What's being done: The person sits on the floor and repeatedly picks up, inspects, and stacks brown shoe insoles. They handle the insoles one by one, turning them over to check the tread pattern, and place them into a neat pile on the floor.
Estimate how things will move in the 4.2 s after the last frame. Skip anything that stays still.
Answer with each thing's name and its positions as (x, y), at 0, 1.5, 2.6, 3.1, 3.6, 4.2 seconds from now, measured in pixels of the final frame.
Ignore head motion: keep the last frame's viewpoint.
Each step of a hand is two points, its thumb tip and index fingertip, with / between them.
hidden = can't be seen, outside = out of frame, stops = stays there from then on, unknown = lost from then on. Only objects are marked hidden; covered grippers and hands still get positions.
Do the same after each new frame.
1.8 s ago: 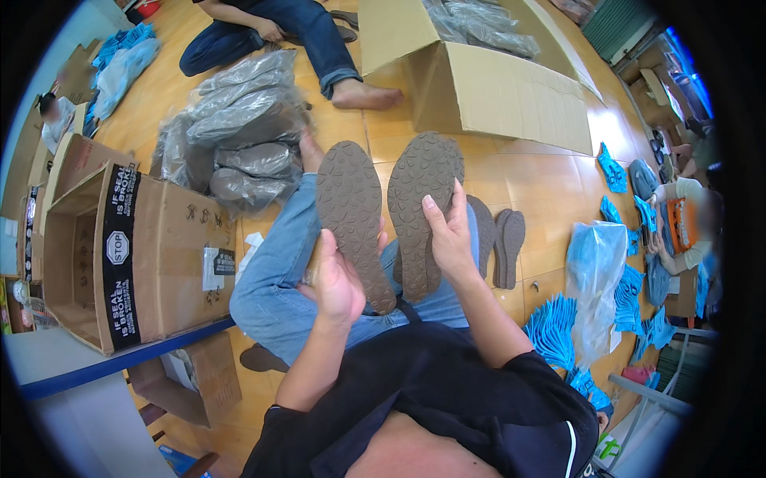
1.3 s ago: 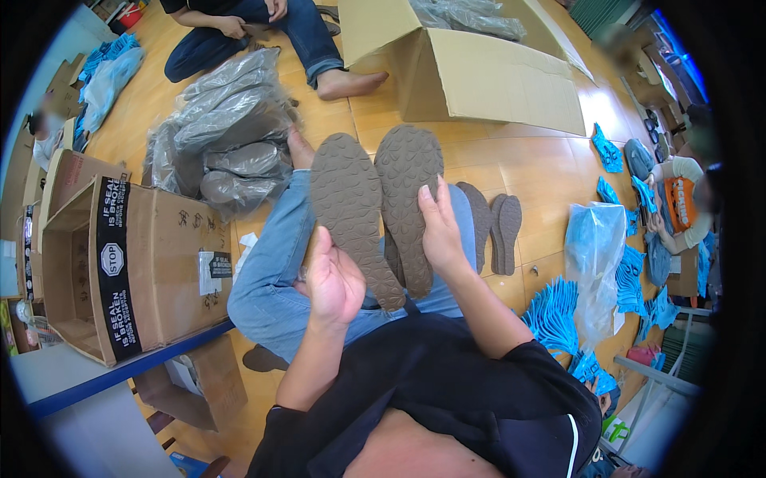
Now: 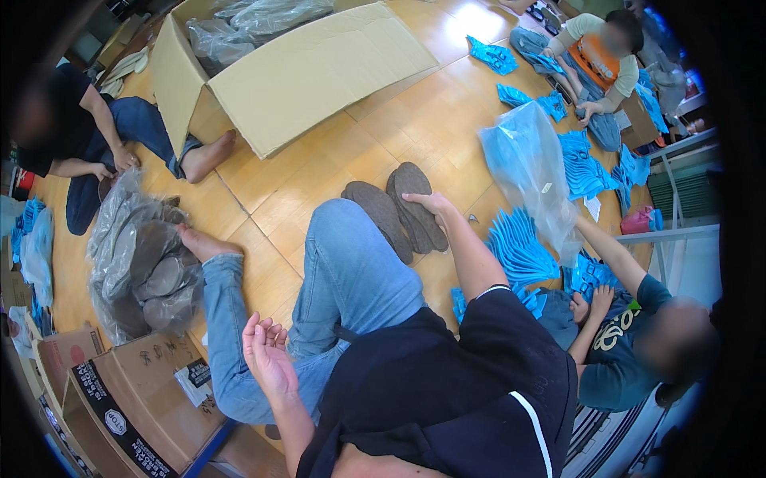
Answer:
stack of brown insoles: (416, 206) (146, 327) (135, 259) (147, 282) (193, 335) (211, 362)
left hand: (256, 328)/(256, 315) (133, 384)/(112, 315) (125, 301)/(127, 236) (135, 314)/(139, 246) (221, 353)/(200, 301) (190, 363)/(194, 326)
right hand: (403, 198)/(417, 197) (232, 205)/(207, 216) (236, 166)/(211, 174) (263, 178)/(233, 170) (231, 353)/(195, 268) (261, 371)/(228, 325)

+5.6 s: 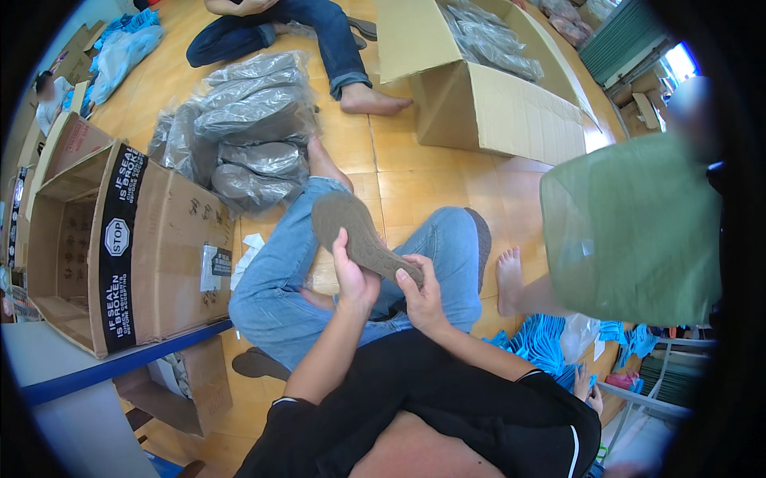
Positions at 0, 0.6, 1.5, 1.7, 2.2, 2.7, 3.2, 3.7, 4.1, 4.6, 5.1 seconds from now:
stack of brown insoles: (361, 243) (356, 227) (366, 218) stops
stack of brown insoles: (481, 243) (471, 244) (497, 209) (380, 204) (319, 228) (348, 249) (349, 255) (375, 232) (426, 190) (427, 179) (433, 184)
left hand: (341, 231)/(366, 224) (357, 222)/(348, 214) (353, 236)/(342, 217) (371, 225)/(382, 197) (289, 267)/(321, 201) (229, 260)/(243, 217) (238, 283)/(256, 216) (389, 255)/(348, 197) (364, 234)/(365, 219) (388, 246)/(396, 235) (374, 236)/(397, 229)
right hand: (396, 273)/(402, 259) (477, 253)/(490, 258) (487, 221)/(500, 214) (402, 244)/(411, 205) (413, 216)/(376, 224) (442, 202)/(408, 207) (431, 210)/(414, 219) (397, 266)/(409, 194) (412, 217)/(442, 174) (415, 205)/(444, 161) (415, 212)/(449, 168)

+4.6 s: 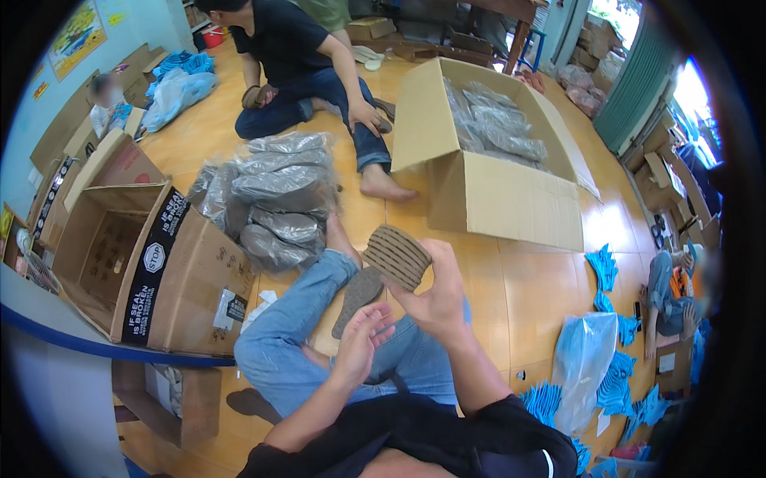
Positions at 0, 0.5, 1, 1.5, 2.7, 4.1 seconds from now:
stack of brown insoles: (397, 257) (402, 262) (345, 304) (391, 349) (357, 286) (357, 286)
left hand: (375, 314)/(385, 306) (363, 304)/(386, 300) (340, 294)/(320, 271) (396, 359)/(404, 340) (259, 310)/(254, 298) (329, 324)/(329, 312)
right hand: (394, 279)/(416, 243) (394, 285)/(421, 249) (421, 294)/(393, 294) (400, 310)/(374, 329) (393, 298)/(388, 302) (407, 270)/(398, 263)

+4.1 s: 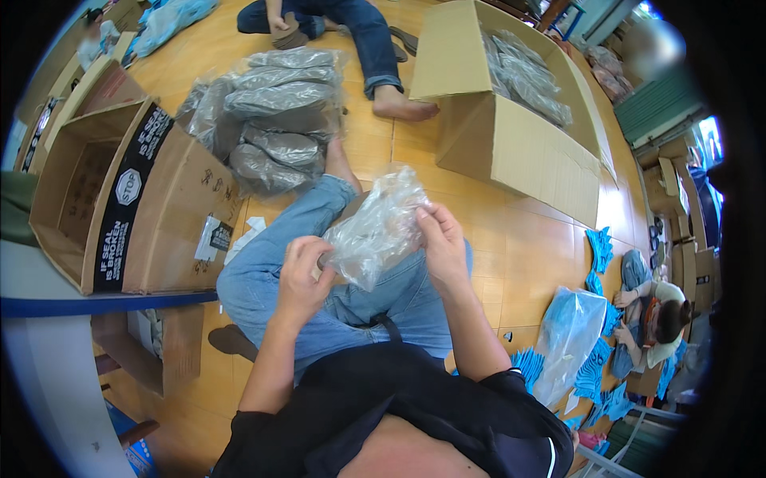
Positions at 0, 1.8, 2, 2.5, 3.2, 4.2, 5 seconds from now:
stack of brown insoles: (353, 207) (353, 207) (353, 207) (355, 231) (369, 243) (336, 285) (344, 286)
clear plastic bag: (376, 227) (451, 289) (432, 268) (445, 222) (458, 235) (388, 240) (403, 214)
left hand: (326, 262)/(328, 248) (386, 292)/(406, 265) (380, 271)/(394, 252) (350, 220)/(340, 222) (373, 241)/(346, 219) (319, 283)/(336, 252) (331, 267)/(336, 247)
right hand: (422, 211)/(412, 201) (484, 301)/(487, 261) (472, 273)/(475, 245) (495, 201)/(493, 190) (505, 231)/(501, 218) (379, 207)/(376, 204) (344, 289)/(338, 261)

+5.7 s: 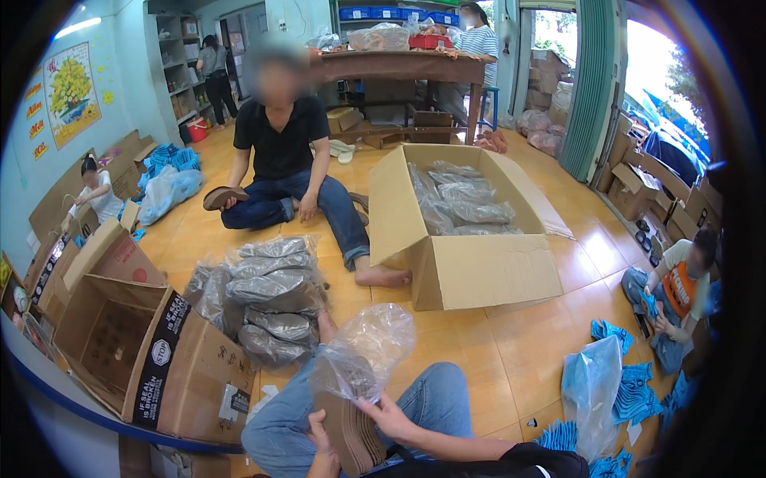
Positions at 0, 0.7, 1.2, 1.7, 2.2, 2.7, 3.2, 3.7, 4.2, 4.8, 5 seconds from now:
stack of brown insoles: (349, 412) (370, 439) (374, 423) (363, 378) (374, 380) (364, 406) (417, 415) (437, 384) (453, 369) (434, 383) (424, 371)
clear plastic bag: (365, 353) (368, 409) (368, 405) (362, 379) (368, 381) (362, 402) (421, 417) (426, 380) (469, 376) (422, 366) (413, 356)
left hand: (316, 412)/(340, 398) (358, 425)/(347, 426) (348, 433)/(349, 434) (314, 374)/(312, 364) (321, 380)/(317, 368) (351, 437)/(321, 403) (416, 431)/(416, 410) (413, 395)/(417, 388) (500, 390)/(506, 371) (446, 419)/(418, 382) (419, 400)/(411, 374)
right hand: (360, 399)/(358, 390) (377, 424)/(376, 413) (393, 399)/(385, 404) (404, 353)/(395, 353) (408, 354)/(403, 349) (363, 398)/(349, 395) (430, 380)/(412, 372) (478, 370)/(477, 321) (441, 413)/(454, 363) (437, 386)/(440, 336) (437, 380)/(442, 325)

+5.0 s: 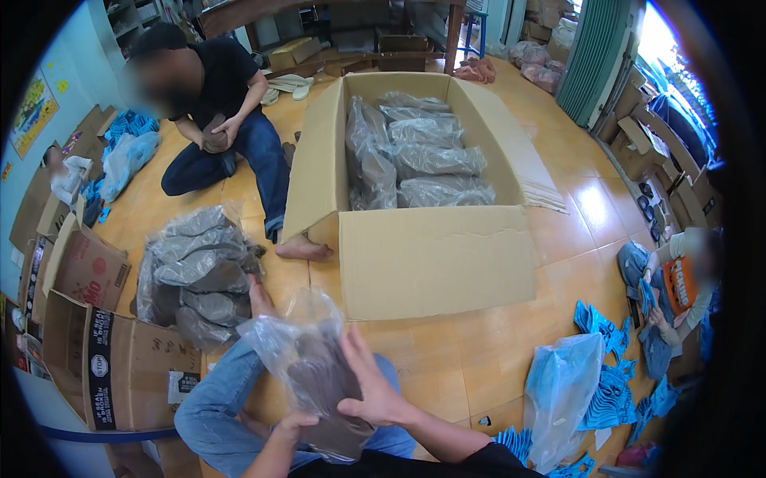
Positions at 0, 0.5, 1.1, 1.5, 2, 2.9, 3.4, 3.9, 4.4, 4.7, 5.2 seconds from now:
stack of brown insoles: (326, 388) (333, 404) (324, 380) (331, 369) (462, 169) (409, 188) hidden hidden hidden hidden hidden
clear plastic bag: (311, 370) (325, 388) (319, 371) (331, 355) (463, 151) (409, 185) hidden hidden hidden hidden hidden
brown insole: hidden hidden hidden hidden hidden hidden hidden (223, 465) (216, 468) (173, 434) (251, 426)
left hand: (316, 422)/(323, 379) (321, 412)/(328, 385) (313, 424)/(322, 386) (318, 421)/(316, 369) (263, 381)/(248, 349) (274, 393)/(258, 372) (271, 411)/(254, 391) (228, 462)/(227, 474) (230, 460)/(226, 464) (213, 441)/(203, 428) (261, 408)/(273, 397)
right hand: (327, 412)/(350, 336) (328, 425)/(332, 372) (324, 425)/(319, 367) (343, 431)/(344, 369) (492, 184)/(460, 173) (376, 171)/(386, 169) (381, 164)/(379, 152) (339, 380)/(336, 378) (291, 421)/(296, 404) (237, 428)/(236, 407) (316, 387)/(320, 362)

